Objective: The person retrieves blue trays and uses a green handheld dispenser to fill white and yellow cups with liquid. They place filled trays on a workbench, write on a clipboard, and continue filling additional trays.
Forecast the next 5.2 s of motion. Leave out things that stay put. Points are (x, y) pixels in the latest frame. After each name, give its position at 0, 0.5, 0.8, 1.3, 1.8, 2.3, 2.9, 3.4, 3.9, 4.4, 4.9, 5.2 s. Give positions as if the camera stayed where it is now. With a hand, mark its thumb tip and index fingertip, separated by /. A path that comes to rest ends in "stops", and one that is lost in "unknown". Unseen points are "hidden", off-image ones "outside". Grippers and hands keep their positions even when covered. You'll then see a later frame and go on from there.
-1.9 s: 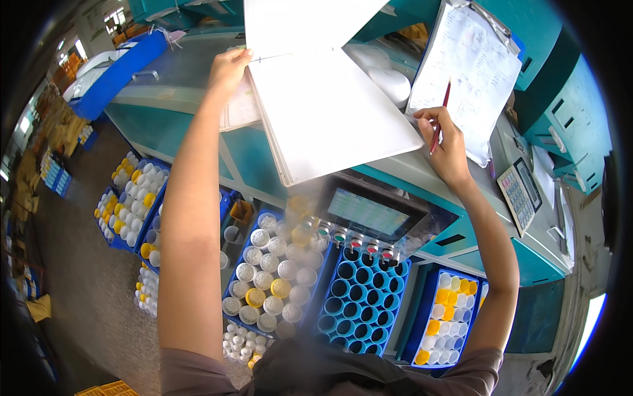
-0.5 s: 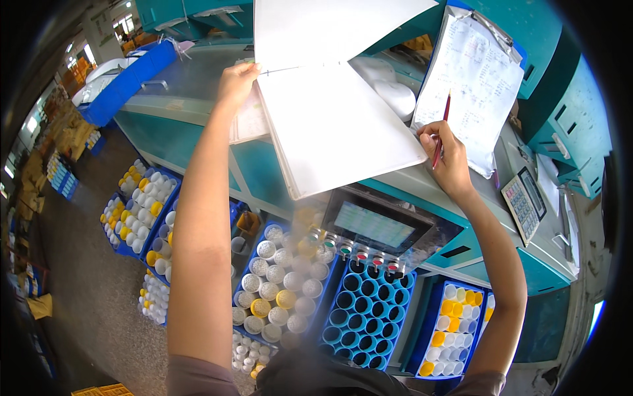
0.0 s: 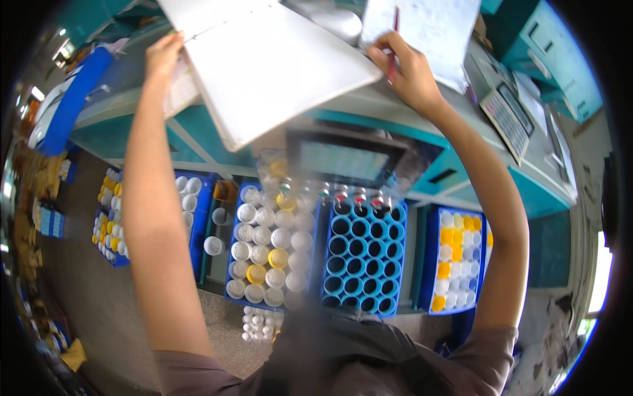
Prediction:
white paper notebook: (259, 54) (260, 49) (260, 48) (258, 39) (256, 42) (255, 40) (260, 41) (260, 52) (264, 68) (273, 73) stops
red pencil: (394, 44) (388, 49) (389, 47) (393, 44) (393, 44) (394, 45) (392, 46) (390, 46) (390, 61) (392, 56) stops

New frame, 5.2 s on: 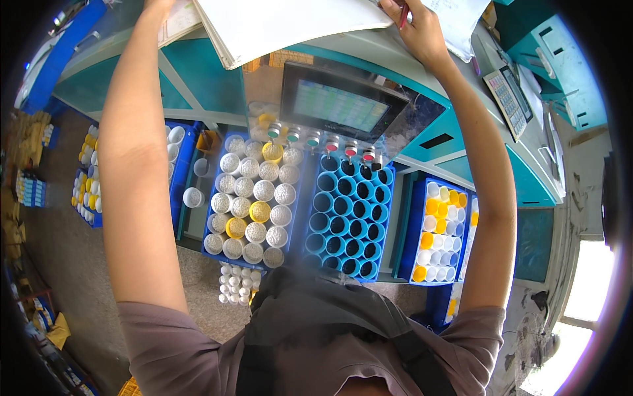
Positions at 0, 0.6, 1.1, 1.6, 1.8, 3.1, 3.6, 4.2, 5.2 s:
white paper notebook: (275, 18) (274, 19) outside outside outside (272, 17) (273, 15) (274, 14) outside
red pencil: (404, 15) (404, 14) (407, 3) (407, 3) (408, 4) (401, 14) (402, 15) (401, 14) (443, 18)
right hand: outside/(393, 1) (384, 0)/(393, 2) (382, 5)/(391, 2) (381, 4)/(392, 4) (382, 3)/(391, 2) (385, 1)/(393, 1) outside/(392, 0) outside/(392, 1) (411, 12)/(417, 11)

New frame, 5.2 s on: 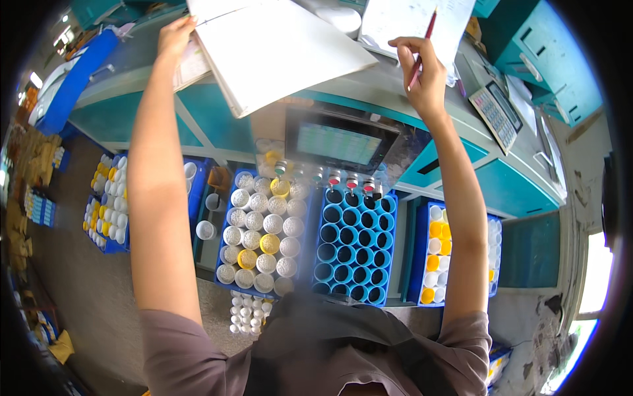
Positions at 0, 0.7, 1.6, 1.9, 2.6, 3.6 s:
white paper notebook: (269, 40) (230, 59) (260, 46) (251, 54) (251, 54) hidden
red pencil: (422, 49) (357, 200) (355, 203) (373, 207) hidden (358, 181)
left hand: (196, 17)/(192, 20) (185, 16)/(181, 18) (179, 28)/(180, 16) (114, 40)/(114, 31) (246, 271)/(229, 263) (247, 268)/(230, 261)
right hand: (393, 49)/(399, 46) (345, 210)/(349, 196) (343, 217)/(348, 203) (364, 214)/(366, 202) (313, 208)/(316, 178) (352, 175)/(353, 159)

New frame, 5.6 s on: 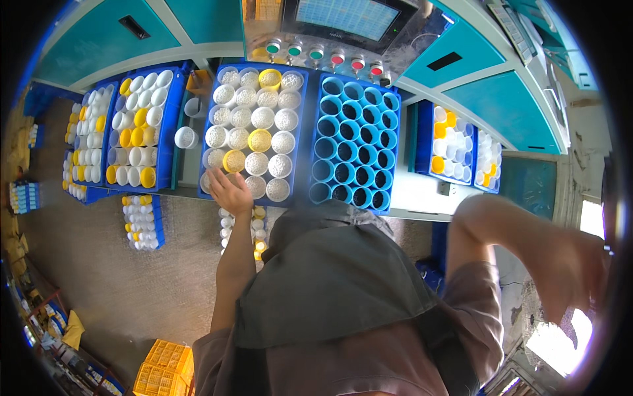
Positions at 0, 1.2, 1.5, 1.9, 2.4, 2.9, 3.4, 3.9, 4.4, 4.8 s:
blue tray of filled white and yellow cups: (253, 134) (253, 136) (253, 134) (252, 186) (253, 255) (249, 239) (243, 231) (241, 237) stops
left hand: (237, 173)/(216, 167) (212, 182)/(194, 178) (231, 192)/(236, 191) (239, 245)/(240, 241) (235, 315)/(232, 311) (241, 280)/(241, 280) (240, 267)/(236, 266) (335, 193)/(328, 171) stops

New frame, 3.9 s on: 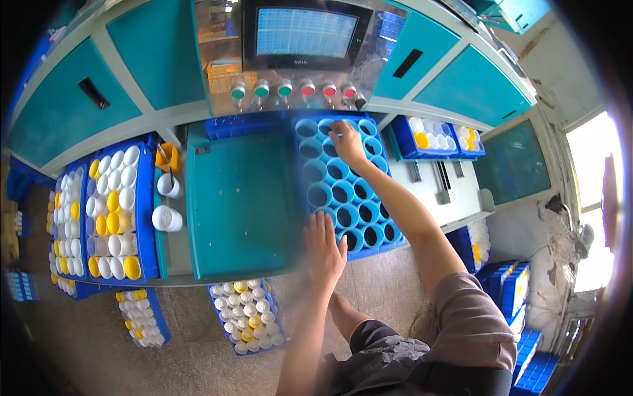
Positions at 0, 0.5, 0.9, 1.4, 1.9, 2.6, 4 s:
blue tray of blue cups with dark pellets: (348, 185) (344, 187) (344, 189) (345, 181) (356, 213) (373, 342) (346, 304)
left hand: (341, 241)/(327, 220) (339, 242)/(325, 222) (340, 241)/(326, 223) (340, 242)/(323, 217) (297, 219)/(284, 214) (321, 352)/(321, 350) (293, 320)/(290, 313)
right hand: (332, 135)/(333, 130) (329, 138)/(327, 138) (338, 124)/(337, 125) (362, 265)/(356, 267) (381, 279)/(371, 279) (380, 379)/(375, 379) (323, 393)/(327, 389)

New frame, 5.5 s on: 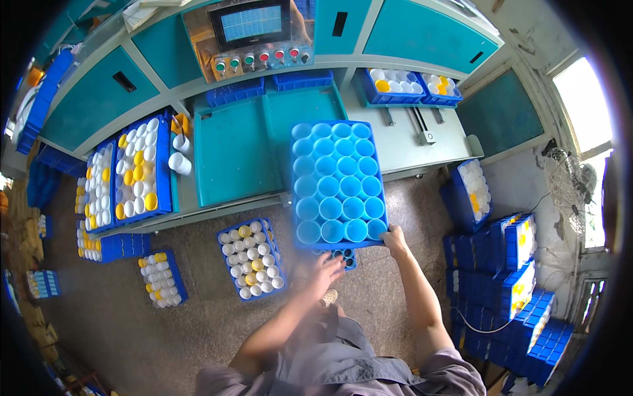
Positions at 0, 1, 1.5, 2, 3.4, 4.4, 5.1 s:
blue tray of empty blue cups: (336, 183) (318, 132) stops
blue tray of empty white and yellow cups: (522, 241) (522, 241) (522, 241) (522, 241) (478, 318) (465, 361) (470, 364)
green air gun with hose: hidden hidden (525, 306) (525, 306) (511, 318) (485, 338) (478, 352)
left hand: (338, 268)/(337, 255) (370, 293)/(367, 296) (390, 286)/(383, 284) (428, 263)/(428, 266) (438, 333)/(428, 338) (432, 371)/(424, 375) (442, 367)/(434, 368)
right hand: (380, 233)/(379, 229) (364, 365)/(362, 366) (432, 361)/(431, 360) (495, 326)/(492, 332) (514, 328)/(514, 325) (492, 349)/(493, 346) (485, 362)/(486, 358)

